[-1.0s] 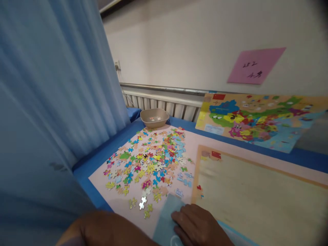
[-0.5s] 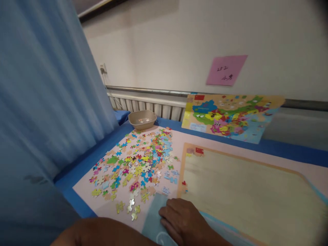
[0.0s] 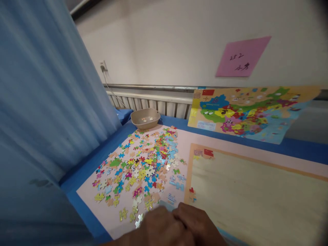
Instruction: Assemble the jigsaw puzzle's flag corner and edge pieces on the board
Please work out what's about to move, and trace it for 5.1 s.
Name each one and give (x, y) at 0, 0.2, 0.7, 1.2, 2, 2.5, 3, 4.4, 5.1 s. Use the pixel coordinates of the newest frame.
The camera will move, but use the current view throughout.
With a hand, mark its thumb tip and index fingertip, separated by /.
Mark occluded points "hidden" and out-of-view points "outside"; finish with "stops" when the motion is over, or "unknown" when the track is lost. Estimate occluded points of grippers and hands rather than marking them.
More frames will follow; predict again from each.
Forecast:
small red puzzle piece: hidden (152, 184) (154, 184) (154, 183) (191, 192) (193, 192) (191, 181) (188, 181) (187, 179)
red and tan puzzle piece: (192, 192) (192, 192) (192, 192) (192, 192) hidden hidden hidden (189, 184) (189, 183)
right hand: (175, 217)/(174, 227) (177, 209)/(175, 218) (167, 224)/(177, 239) (167, 226)/(176, 240) (163, 240)/outside unknown

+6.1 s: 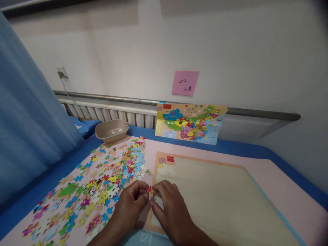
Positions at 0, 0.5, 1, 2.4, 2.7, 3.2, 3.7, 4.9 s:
small red puzzle piece: (149, 189) (151, 188) (150, 188) (117, 201) (118, 201) (118, 201) (126, 195) (138, 205)
red and tan puzzle piece: (152, 193) (153, 192) (152, 192) (140, 204) stops
light blue puzzle piece: (152, 203) (152, 203) (152, 203) (152, 203) (152, 203) (152, 203) (146, 202) (141, 203)
left hand: (150, 193)/(149, 188) (150, 193)/(149, 188) (148, 191)/(149, 189) (113, 204)/(113, 211) (115, 203)/(117, 207) (112, 205)/(118, 204) (127, 196)/(126, 194) (138, 204)/(136, 202)
right hand: (155, 200)/(152, 193) (155, 200)/(152, 192) (155, 198)/(153, 192) (146, 210)/(145, 205) (146, 211)/(143, 206) (146, 210)/(142, 205) (148, 207)/(144, 199) (143, 202)/(140, 196)

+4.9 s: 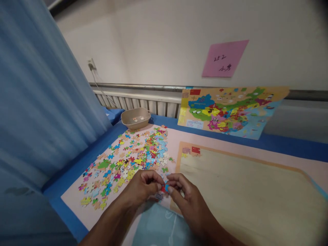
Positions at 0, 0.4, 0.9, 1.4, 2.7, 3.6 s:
small red puzzle piece: (163, 189) (166, 186) (165, 184) (167, 187) (142, 184) (142, 185)
light blue puzzle piece: (167, 187) (170, 185) (170, 185) (171, 183) (170, 178) (171, 178)
left hand: (163, 187)/(161, 186) (166, 183)/(163, 182) (166, 182)/(162, 181) (170, 188)/(165, 182) (139, 185)/(141, 185) (136, 183)/(140, 187)
right hand: (168, 186)/(165, 181) (167, 184)/(168, 180) (168, 182)/(169, 179) (169, 181)/(170, 177) (171, 178)/(170, 177) (172, 179)/(170, 178)

